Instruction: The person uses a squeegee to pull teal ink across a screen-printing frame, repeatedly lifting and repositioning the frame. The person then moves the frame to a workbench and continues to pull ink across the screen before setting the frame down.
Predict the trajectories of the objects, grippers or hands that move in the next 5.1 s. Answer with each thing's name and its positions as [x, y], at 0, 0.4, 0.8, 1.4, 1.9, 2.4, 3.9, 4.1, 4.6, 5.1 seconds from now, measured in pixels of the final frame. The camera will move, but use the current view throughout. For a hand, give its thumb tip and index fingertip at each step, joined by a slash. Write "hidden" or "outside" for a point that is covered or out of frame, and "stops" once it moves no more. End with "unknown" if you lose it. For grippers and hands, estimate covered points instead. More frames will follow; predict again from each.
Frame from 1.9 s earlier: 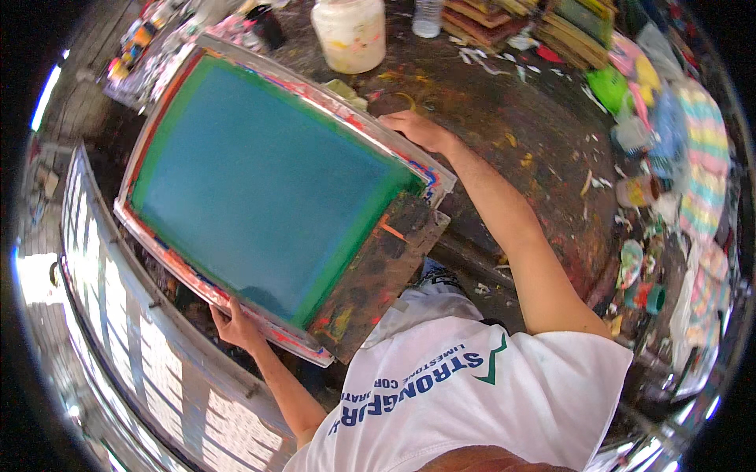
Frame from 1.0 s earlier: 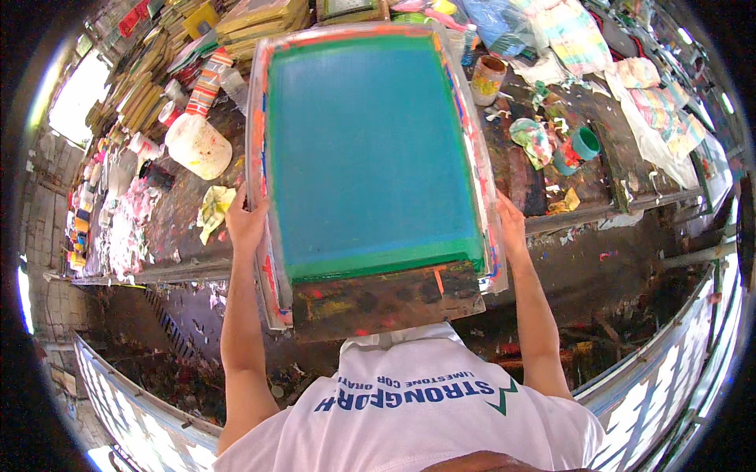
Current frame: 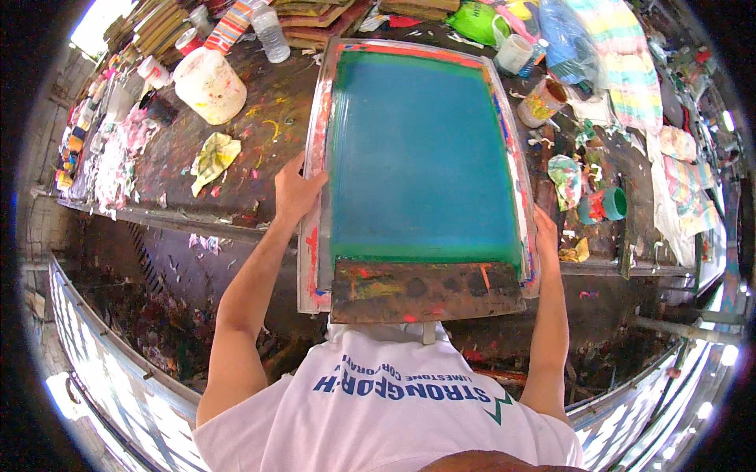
teal screen-printing frame: [422, 171] [441, 162] [437, 139] [436, 128] [433, 149] stops
wooden squeegee: [425, 291] [425, 291] [425, 291] [425, 291] [425, 291] [425, 291] [441, 221] [433, 218] [423, 218] [430, 196]
left hand: [324, 172]/[313, 153] [349, 155]/[339, 138] [346, 128]/[336, 114] [352, 117]/[340, 105] [341, 118]/[327, 104] [337, 124]/[323, 110] [402, 267]/[414, 246] [392, 262]/[408, 241] [366, 238]/[381, 220] [376, 180]/[388, 166]
right hand: [535, 212]/[532, 204] [544, 214]/[540, 206] [538, 189]/[536, 181] [538, 171]/[534, 165] [520, 174]/[519, 167] [514, 179]/[518, 173] [530, 269]/[530, 272] [502, 263]/[508, 257] [477, 252]/[465, 232] [482, 200]/[473, 183]

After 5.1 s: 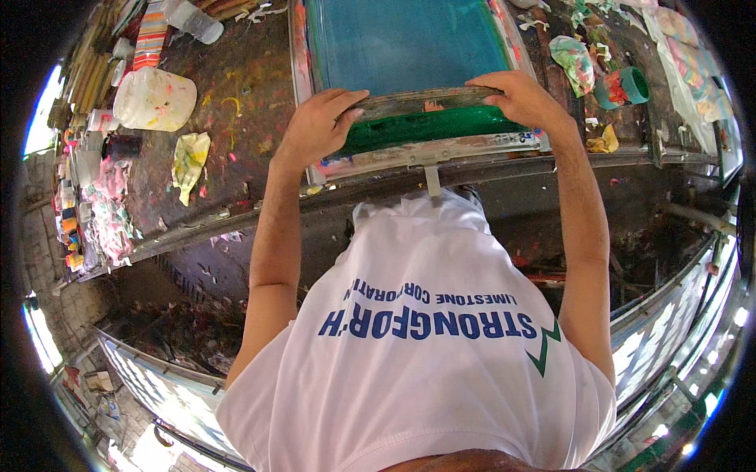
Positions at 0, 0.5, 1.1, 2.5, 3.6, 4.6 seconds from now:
wooden squeegee: [423, 111] [423, 111] [418, 110] [428, 140] [419, 113] [432, 141]
left hand: [358, 112]/[365, 93] [359, 110]/[364, 92] [359, 109]/[363, 92] [375, 170]/[376, 151] [350, 107]/[348, 95] [375, 203]/[381, 196]
right hand: [487, 100]/[471, 84] [484, 99]/[472, 84] [481, 101]/[469, 86] [501, 145]/[477, 126] [482, 93]/[474, 74] [517, 198]/[515, 190]

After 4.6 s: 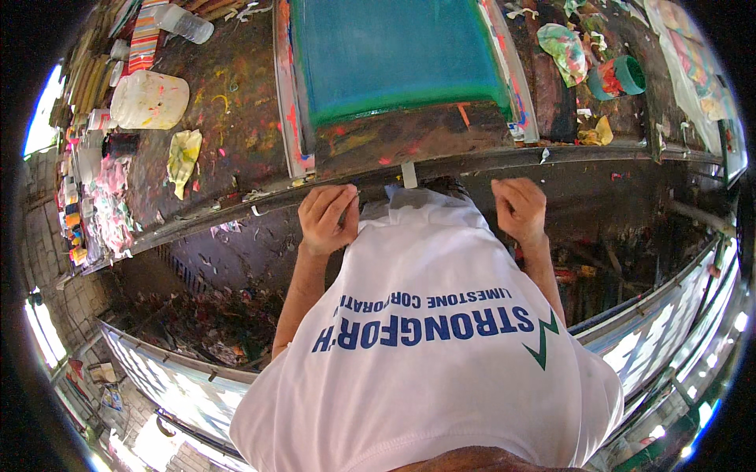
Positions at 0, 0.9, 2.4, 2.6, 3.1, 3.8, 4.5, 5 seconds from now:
dark flat scraper card: hidden hidden hidden hidden hidden hidden [541, 12] outside
left hand: [351, 195]/[354, 189] [380, 261]/[383, 262] [245, 307]/[252, 304] [219, 299]/[226, 295] [201, 286]/[198, 282] [305, 272]/[302, 264] [368, 234]/[369, 233] [390, 217]/[391, 220]
right hand: [500, 191]/[496, 182] [447, 195]/[427, 188] [261, 282]/[264, 269] [243, 279]/[246, 263] [223, 257]/[227, 241] [372, 223]/[380, 213] outside outside

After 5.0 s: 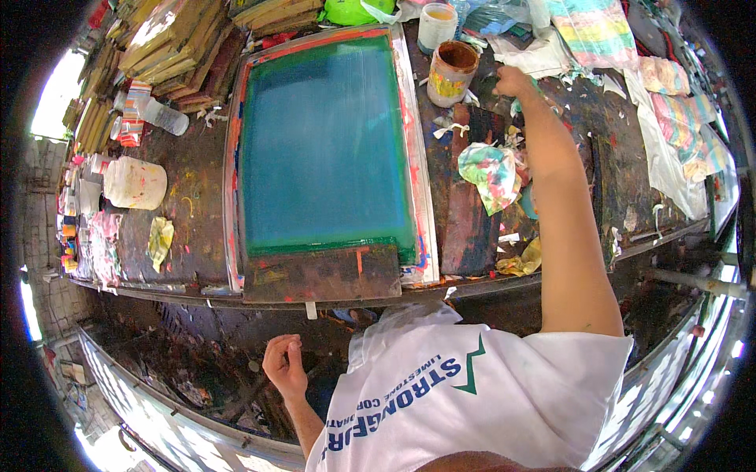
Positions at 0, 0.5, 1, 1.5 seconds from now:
dark flat scraper card: [488, 83] [538, 65] [557, 83] [196, 321]
left hand: [291, 341]/[295, 341] [287, 337]/[290, 336] [251, 356]/[255, 353] [238, 386]/[231, 383]
right hand: [495, 90]/[499, 73] [541, 56]/[552, 47] [577, 95]/[579, 77] [221, 312]/[197, 316]

